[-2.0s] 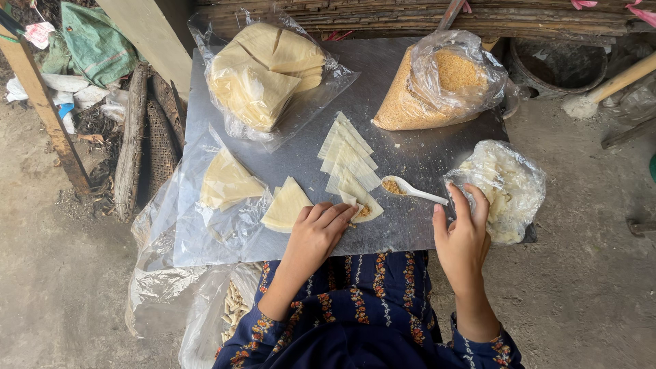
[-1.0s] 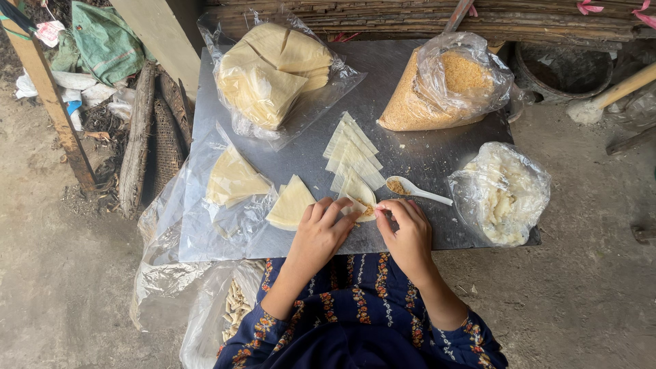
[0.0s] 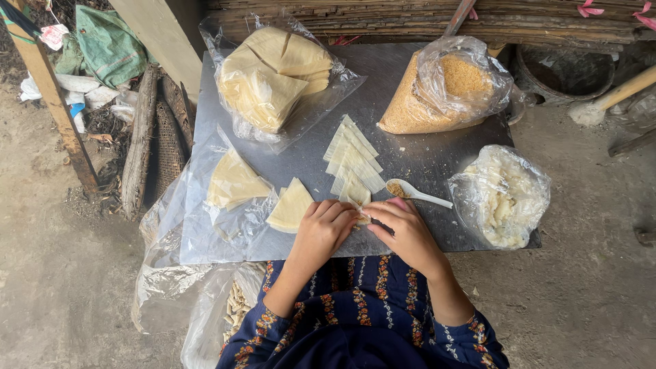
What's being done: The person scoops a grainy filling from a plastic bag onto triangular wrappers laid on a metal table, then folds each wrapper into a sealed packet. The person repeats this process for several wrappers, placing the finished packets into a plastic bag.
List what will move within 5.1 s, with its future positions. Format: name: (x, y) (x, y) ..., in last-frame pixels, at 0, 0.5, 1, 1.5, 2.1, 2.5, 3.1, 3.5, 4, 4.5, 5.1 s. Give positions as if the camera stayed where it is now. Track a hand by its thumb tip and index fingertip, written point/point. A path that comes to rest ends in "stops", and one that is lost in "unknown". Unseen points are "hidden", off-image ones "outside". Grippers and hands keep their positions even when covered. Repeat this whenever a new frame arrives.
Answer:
right hand: (369, 228)/(364, 208) (370, 224)/(366, 203) (367, 212)/(368, 199) (371, 225)/(372, 207) (367, 216)/(369, 213) (368, 221)/(370, 216) (364, 208)/(370, 206) (365, 209)/(370, 203) (362, 219)/(366, 212) (362, 219)/(364, 209) (363, 214)/(362, 202)

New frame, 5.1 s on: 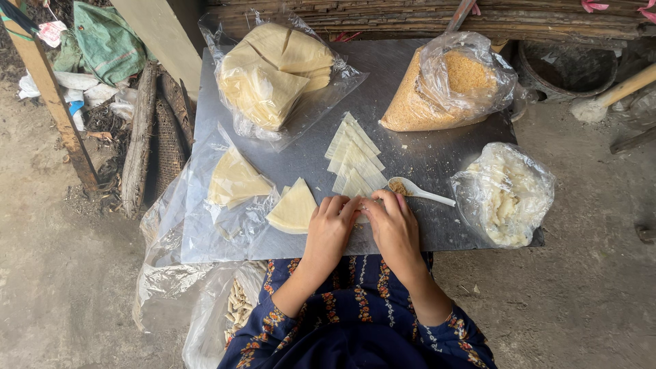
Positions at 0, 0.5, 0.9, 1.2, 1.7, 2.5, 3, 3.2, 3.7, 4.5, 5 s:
white plastic spoon: (417, 192) (417, 192) (417, 192) (417, 192) (417, 192) (419, 192) (407, 199) (395, 200) (363, 209) (479, 82) (479, 75)
triangular pastry wrapper: (361, 206) (361, 200) (359, 198) (360, 197) (361, 189) (327, 298) hidden hidden hidden hidden hidden
left hand: (358, 214)/(357, 199) (357, 209)/(357, 195) (356, 207)/(356, 193) (356, 209)/(355, 192) (364, 207)/(356, 180) (322, 297)/(324, 283) (234, 301)/(219, 303) (244, 300)/(227, 305) (236, 293)/(227, 302) (236, 300)/(232, 302) (304, 300)/(310, 293)
right hand: (365, 211)/(364, 200) (365, 206)/(364, 194) (365, 203)/(363, 191) (362, 206)/(364, 192) (383, 201)/(383, 180) (427, 206)/(440, 190) (424, 204)/(429, 201) (413, 205)/(414, 202) (386, 218)/(383, 210) (509, 102)/(506, 101) (501, 68)/(498, 68)

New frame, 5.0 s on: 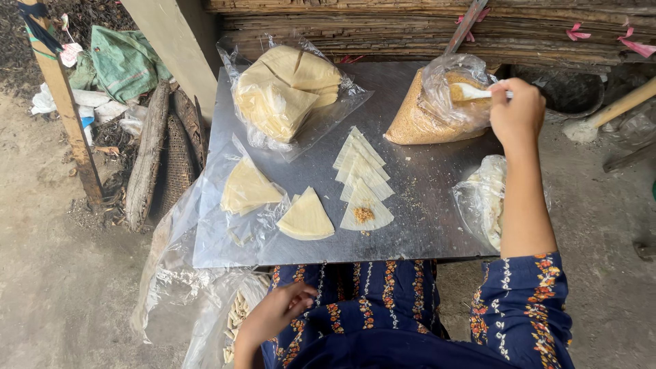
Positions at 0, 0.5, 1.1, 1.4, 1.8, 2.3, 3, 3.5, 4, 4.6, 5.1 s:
white plastic spoon: (477, 93) (420, 182) (390, 205) (423, 195) (424, 200) stops
left hand: (309, 303)/(314, 296) (349, 241)/(345, 221) (352, 222)/(348, 218) (363, 219)/(362, 208) (360, 230)/(366, 212) (362, 229)/(365, 218) (358, 228)/(358, 222) (359, 228)/(357, 221) (358, 233)/(359, 226) (358, 231)/(361, 218) (361, 227)/(363, 213)
right hand: (497, 87)/(493, 88) (442, 180)/(436, 178) (405, 212)/(407, 206) (439, 200)/(441, 199) (387, 224)/(394, 212) (378, 223)/(380, 214) (371, 228)/(370, 222) (366, 235)/(369, 227) (362, 239)/(366, 227) (362, 232)/(368, 223) (367, 228)/(371, 217)

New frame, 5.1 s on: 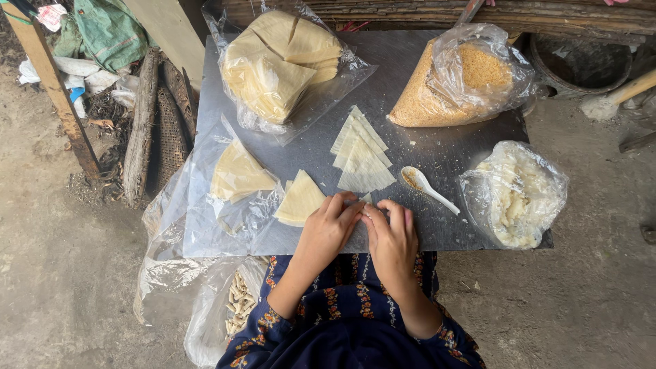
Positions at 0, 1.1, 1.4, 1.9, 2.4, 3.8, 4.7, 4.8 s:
white plastic spoon: (427, 189) (427, 189) (427, 189) (427, 187) (430, 187) (499, 66) (413, 193) (404, 212)
triangular pastry wrapper: (365, 206) (364, 203) (370, 196) (365, 244) hidden hidden hidden hidden
triangular pastry wrapper: (365, 172) (365, 172) (365, 172) (365, 172) (365, 172) (365, 172) (382, 209) (382, 219)
left hand: (359, 217)/(361, 202) (359, 217)/(363, 195) (361, 209)/(363, 185) (355, 255)/(350, 244) (231, 290)/(232, 293) (362, 229)/(361, 218) (373, 222)/(371, 217) (370, 245)/(369, 231)
right hand: (365, 218)/(370, 205) (365, 209)/(370, 194) (376, 208)/(379, 186) (438, 203)/(446, 193) (453, 201)/(451, 192) (527, 71)/(514, 64) (450, 193)/(435, 190) (438, 210)/(423, 208)

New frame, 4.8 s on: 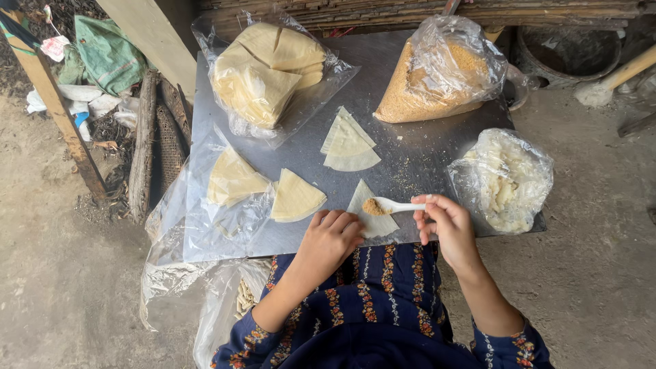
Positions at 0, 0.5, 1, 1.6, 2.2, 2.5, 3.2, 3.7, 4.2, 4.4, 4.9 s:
white plastic spoon: (395, 207) (385, 223) (381, 223) (418, 195) stops
left hand: (361, 240)/(359, 227) (347, 240)/(343, 227) (352, 232)/(349, 226) (360, 243)/(367, 224) (359, 246)/(367, 232) (361, 242)/(361, 232) (362, 218)/(363, 208) (367, 221)/(364, 213) (359, 219)/(360, 209) (361, 218)/(362, 204) (360, 216)/(361, 198)
right hand: (428, 204)/(413, 202) (416, 241)/(408, 233) (402, 252)/(400, 245) (394, 243)/(405, 225) (376, 244)/(378, 222) (369, 251)/(372, 229) (372, 225)/(371, 216) (370, 219)/(373, 210) (366, 220)/(369, 203) (366, 216)/(368, 202) (367, 211)/(368, 197)

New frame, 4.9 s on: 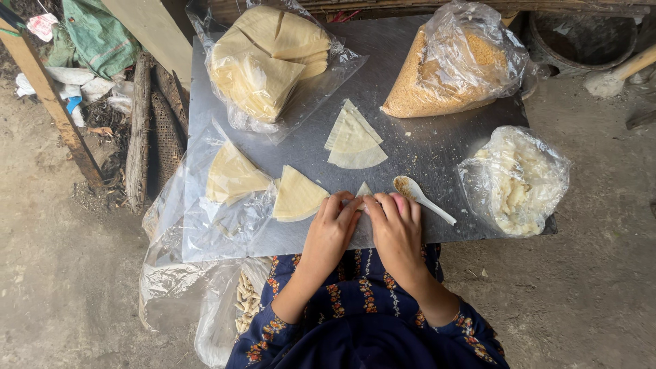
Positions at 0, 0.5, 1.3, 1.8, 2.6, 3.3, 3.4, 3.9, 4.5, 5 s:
white plastic spoon: (422, 199) (422, 199) (422, 199) (422, 199) (435, 185) (462, 51) (461, 57) (511, 35) (417, 146) (414, 168)
triangular pastry wrapper: (363, 201) (362, 199) (364, 194) (366, 181) (252, 304) hidden hidden hidden hidden hidden
left hand: (359, 215)/(360, 197) (358, 214)/(358, 192) (358, 213)/(359, 189) (361, 197)/(359, 172) (263, 303)/(255, 304) (259, 302)/(252, 299) (256, 297)/(246, 297) (328, 260)/(324, 258) (347, 158)/(346, 155) (332, 156)/(337, 149)
right hand: (366, 210)/(367, 196) (364, 208)/(368, 190) (366, 203)/(369, 182) (397, 201)/(403, 180) (456, 199)/(454, 187) (477, 47)/(468, 46) (470, 53)/(461, 54) (543, 43)/(529, 36) (445, 138)/(430, 136) (439, 162)/(426, 159)

